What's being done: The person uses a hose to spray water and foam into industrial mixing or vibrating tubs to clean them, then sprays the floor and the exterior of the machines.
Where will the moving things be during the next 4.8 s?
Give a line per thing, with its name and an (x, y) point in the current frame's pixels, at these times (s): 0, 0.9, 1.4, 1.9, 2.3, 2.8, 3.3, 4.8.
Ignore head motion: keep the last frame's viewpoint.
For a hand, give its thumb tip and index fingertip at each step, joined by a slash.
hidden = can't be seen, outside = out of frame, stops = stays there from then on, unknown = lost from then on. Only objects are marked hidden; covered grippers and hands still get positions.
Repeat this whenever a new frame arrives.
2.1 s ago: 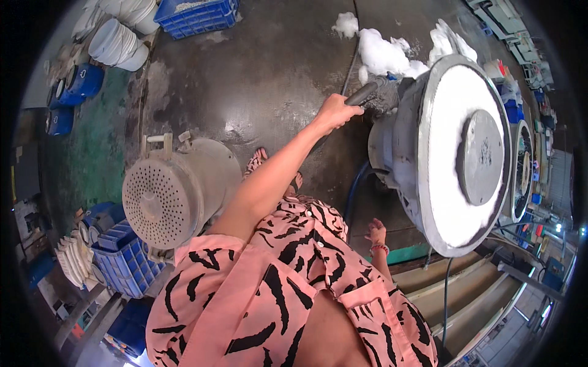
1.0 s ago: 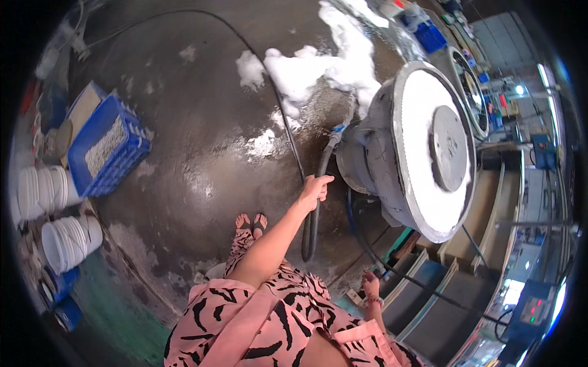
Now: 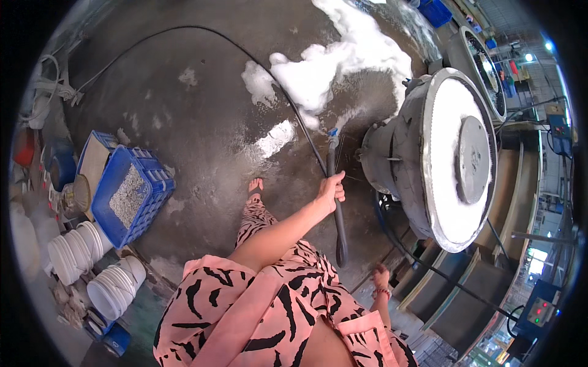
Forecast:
black water hose with blue-valve nozzle: (336, 204) (334, 186) (316, 182) (304, 165) (305, 156) (321, 135) (339, 114) (321, 67)
left hand: (345, 172)/(336, 183) (324, 149)/(322, 163) (287, 145)/(292, 156) (287, 118)/(286, 129) (313, 110)/(306, 116) (337, 96)/(329, 97) (353, 75)/(345, 75) (350, 37)/(342, 34)
right hand: (375, 271)/(377, 264) (338, 273)/(360, 255) (366, 227)/(387, 223) (356, 207)/(359, 201) (351, 223)/(351, 215) (357, 206)/(358, 198) (365, 181)/(368, 176) (337, 145)/(339, 138)

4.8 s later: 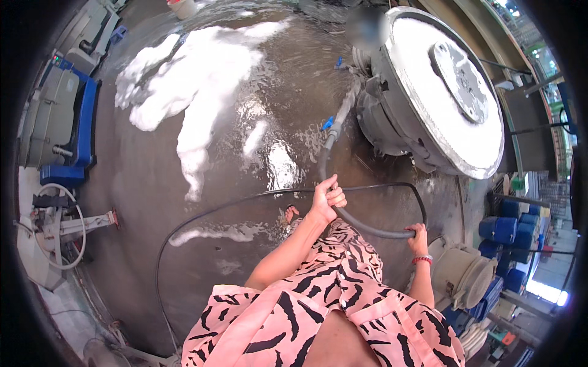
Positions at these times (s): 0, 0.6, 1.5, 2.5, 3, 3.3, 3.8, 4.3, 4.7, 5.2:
black water hose with blue-valve nozzle: (349, 218) (349, 230) (286, 205) (256, 200) (213, 134) (198, 110) (207, 94) (258, 92) (209, 89) (215, 95)
left hand: (334, 176)/(332, 188) (342, 185)/(337, 198) (251, 178)/(250, 190) (208, 198)/(214, 206) (170, 123)/(174, 126) (160, 100)/(163, 102) (171, 80)/(175, 82) (180, 85)/(180, 82) (173, 63)/(180, 63) (172, 66)/(181, 65)
right hand: (412, 235)/(407, 229) (407, 235)/(405, 231) (370, 199)/(361, 191) (323, 154)/(315, 149) (289, 117)/(286, 117) (269, 99)/(264, 98) (333, 74)/(342, 74) (338, 68)/(353, 65) (343, 71)/(359, 64) (348, 74)/(354, 70)

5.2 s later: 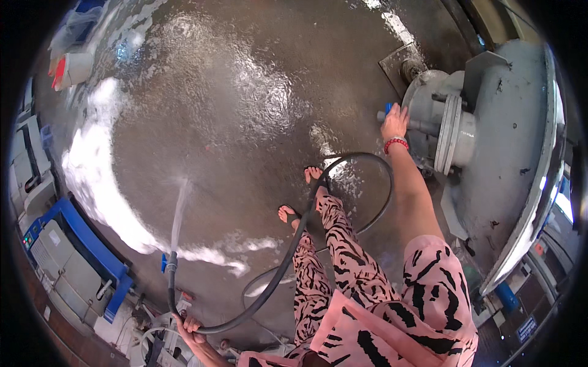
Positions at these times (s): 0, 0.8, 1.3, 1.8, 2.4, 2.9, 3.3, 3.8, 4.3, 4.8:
black water hose with blue-valve nozzle: (248, 312) (244, 305) (242, 293) (244, 270) (249, 264) (245, 292) (245, 302) (264, 313) (277, 306) (281, 302)
left hand: (171, 314)/(181, 314) (181, 312)/(191, 311) (178, 305)/(188, 308) (165, 289)/(177, 295) (154, 251)/(163, 256) (166, 292)/(174, 298) (174, 304)/(182, 308) (186, 331)/(196, 333) (190, 332)/(202, 333) (196, 328)/(206, 325)
right hand: (390, 117)/(397, 104) (322, 193)/(323, 172) (362, 230)/(366, 218) (387, 240)/(394, 231) (407, 244)/(411, 232) (406, 238)/(410, 228) (403, 213)/(405, 205) (376, 116)/(375, 112) (372, 116)/(373, 110) (369, 116)/(372, 106)

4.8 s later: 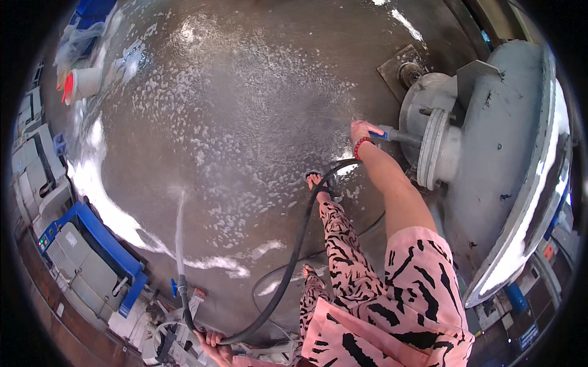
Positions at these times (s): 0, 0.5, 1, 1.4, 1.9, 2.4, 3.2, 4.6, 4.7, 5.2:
black water hose with blue-valve nozzle: (265, 315) (270, 310) (275, 304) (278, 301) (286, 296) (280, 292) (288, 284) (164, 271) (154, 270) (124, 251)
blue drain valve handle: (378, 135) (380, 133) (381, 130) (380, 126) (380, 116) (375, 128) hidden hidden hidden hidden
left hand: (192, 331)/(199, 330) (198, 328)/(205, 325) (204, 323)/(212, 320) (208, 319)/(216, 317) (218, 318)/(226, 314) (238, 300)/(243, 296) (272, 291)/(274, 288) (154, 271)/(156, 271) (146, 271)/(148, 271) (121, 253)/(124, 254)
right hand: (360, 133)/(363, 121) (371, 127)/(378, 121) (372, 130)/(374, 118) (373, 126)/(372, 114) (374, 108)/(378, 108) (326, 154)/(330, 150) (298, 290)/(289, 274) (164, 280)/(165, 265) (154, 278)/(155, 263) (122, 257)/(122, 243)

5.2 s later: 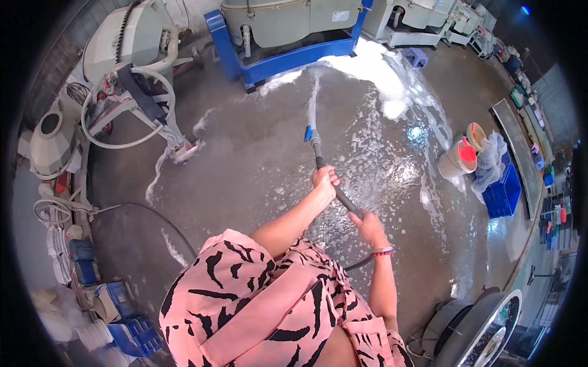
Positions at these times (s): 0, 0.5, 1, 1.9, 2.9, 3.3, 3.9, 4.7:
black water hose with blue-valve nozzle: (344, 198) (356, 159) (422, 199) (438, 135) (435, 116) (458, 129) (474, 151) (462, 103)
left hand: (333, 167)/(327, 168) (340, 133)/(337, 136) (424, 173)/(420, 170) (430, 112)/(428, 112) (428, 99)/(425, 98) (457, 111)/(454, 110) (474, 142)/(472, 139) (456, 86)/(453, 86)
right hand: (350, 213)/(359, 217) (368, 167)/(377, 177) (424, 216)/(430, 216) (448, 150)/(445, 147) (445, 130)/(444, 130) (464, 142)/(462, 140) (479, 163)/(478, 165) (469, 113)/(466, 113)

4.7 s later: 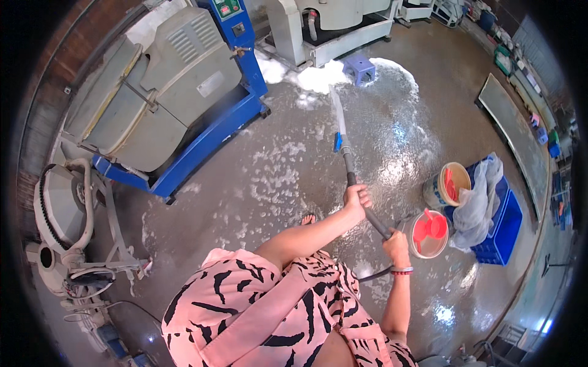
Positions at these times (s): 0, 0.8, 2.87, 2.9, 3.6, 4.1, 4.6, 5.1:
black water hose with blue-valve nozzle: (375, 220) (344, 175) (378, 183) (378, 183) (390, 194) (395, 198) (375, 186) (372, 189)
left hand: (365, 185)/(362, 180) (332, 146)/(324, 144) (382, 152)/(373, 153) (383, 152)/(374, 153) (401, 166)/(393, 162) (408, 168)/(401, 164) (369, 158)/(367, 159) (364, 161)/(359, 161)
right hand: (390, 238)/(388, 232) (356, 194)/(359, 190) (383, 205)/(382, 202) (383, 206)/(382, 202) (388, 216)/(388, 215) (392, 219)/(393, 220) (381, 205)/(382, 203) (376, 202)/(377, 198)

